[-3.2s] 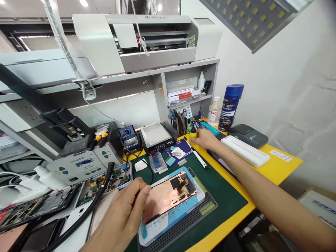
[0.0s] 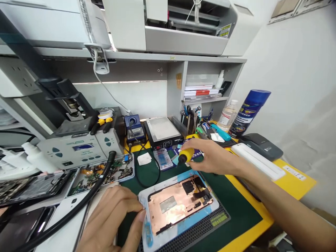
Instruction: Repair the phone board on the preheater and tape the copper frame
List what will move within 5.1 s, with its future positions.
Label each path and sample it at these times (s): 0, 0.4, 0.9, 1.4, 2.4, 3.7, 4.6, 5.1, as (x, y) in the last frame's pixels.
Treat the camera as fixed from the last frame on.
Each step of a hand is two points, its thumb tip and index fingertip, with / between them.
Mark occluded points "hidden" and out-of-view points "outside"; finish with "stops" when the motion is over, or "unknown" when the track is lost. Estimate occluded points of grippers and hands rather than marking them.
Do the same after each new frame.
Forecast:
small yellow squeeze bottle with black nozzle: (186, 155) (180, 172) (181, 173) (181, 173) (203, 138) (209, 138) (206, 140) (207, 140)
left hand: (142, 211)/(144, 214) (140, 208)/(144, 209) (140, 206)/(144, 209) (140, 206)/(145, 208) (176, 180)/(182, 179) (185, 140)/(181, 144) (175, 202)/(175, 211) (177, 199)/(178, 200)
right hand: (192, 163)/(182, 151) (189, 172)/(180, 174) (190, 172)/(186, 174) (190, 173)/(183, 174) (202, 143)/(203, 138) (209, 139)/(208, 134) (206, 141)/(206, 135) (206, 142)/(206, 136)

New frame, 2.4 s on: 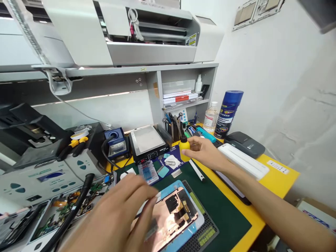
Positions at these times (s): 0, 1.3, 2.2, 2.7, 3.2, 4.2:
small yellow squeeze bottle with black nozzle: (184, 146) (194, 144) (189, 148) (189, 148) (174, 180) (167, 186)
left hand: (150, 203)/(158, 200) (167, 150)/(163, 154) (153, 228)/(153, 239) (155, 224)/(157, 225) (114, 234)/(128, 227) (114, 240)/(127, 232)
right hand: (183, 151)/(185, 146) (189, 146)/(189, 141) (186, 150)/(187, 142) (186, 150)/(187, 144) (182, 180)/(170, 175) (178, 182)/(166, 180)

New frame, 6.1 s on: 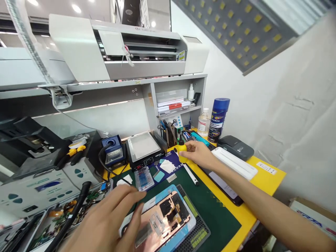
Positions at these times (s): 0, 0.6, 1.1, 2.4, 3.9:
small yellow squeeze bottle with black nozzle: (182, 153) (186, 149) (190, 147) (190, 148) (162, 178)
pale gray tape strip: hidden hidden hidden (169, 171) (128, 246)
small teal pry card: hidden hidden hidden (161, 167) (122, 247)
left hand: (136, 209)/(144, 195) (167, 167)/(163, 163) (170, 162)/(165, 160) (164, 165)/(158, 170) (108, 245)/(107, 243)
right hand: (180, 152)/(183, 151) (185, 151)/(187, 147) (187, 149)/(189, 145) (188, 149)/(189, 145) (167, 185)/(157, 171)

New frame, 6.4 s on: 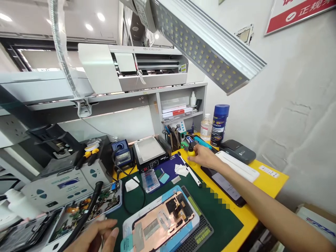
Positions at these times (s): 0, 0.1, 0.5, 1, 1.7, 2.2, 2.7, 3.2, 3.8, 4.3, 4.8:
copper-backed phone screen frame: (162, 223) (162, 223) (162, 223) (158, 227) (164, 236) (166, 235) (165, 248) (165, 251) (175, 201) (155, 152) (154, 151)
small teal pry card: (127, 244) (127, 244) (128, 242) (129, 239) (129, 241) (132, 241) (130, 244) (123, 228) (114, 210) (126, 153) hidden
right hand: (189, 158)/(194, 154) (190, 159)/(194, 153) (197, 192)/(195, 188) (175, 227)/(169, 218) (188, 244)/(183, 223) (193, 231)/(205, 246) (192, 251)/outside outside (199, 211)/(201, 211) (163, 157)/(163, 159) (160, 158)/(157, 161)

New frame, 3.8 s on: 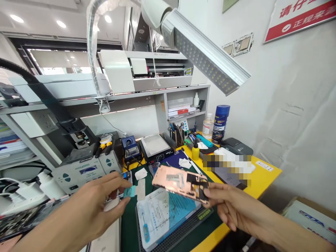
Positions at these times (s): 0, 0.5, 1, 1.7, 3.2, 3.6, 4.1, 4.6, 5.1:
copper-backed phone screen frame: (182, 185) (162, 147) (161, 146) (161, 146) (159, 144) (159, 144) (159, 144) (160, 143) (162, 145)
small teal pry card: (130, 191) (138, 145) hidden hidden hidden hidden hidden (150, 140) hidden
left hand: (129, 197)/(130, 192) (137, 146)/(137, 146) (150, 135)/(148, 133) (151, 139)/(148, 139) (147, 142)/(143, 142) (146, 142)/(142, 142) (146, 142)/(142, 141) (151, 140)/(149, 138) (157, 140)/(155, 138)
right hand: (203, 190)/(203, 193) (169, 151)/(169, 153) (166, 152)/(164, 154) (171, 146)/(171, 149) (159, 160)/(162, 161) (151, 160)/(150, 161) (159, 158)/(164, 159) (163, 146)/(161, 149) (167, 150)/(164, 152)

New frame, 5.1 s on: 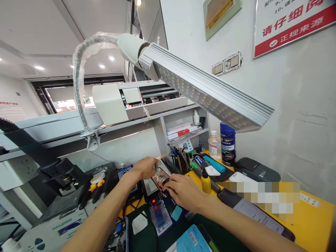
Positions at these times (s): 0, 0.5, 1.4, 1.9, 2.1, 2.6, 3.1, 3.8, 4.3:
small teal pry card: hidden hidden hidden hidden (160, 174) (152, 175) (153, 176) hidden hidden
left hand: (158, 171)/(155, 168) (160, 171)/(158, 167) (160, 173)/(157, 169) (160, 172)/(157, 171) (160, 172)/(157, 172) (152, 173)/(148, 176) (155, 174)/(152, 177) (156, 177)/(152, 177) (158, 179)/(154, 178)

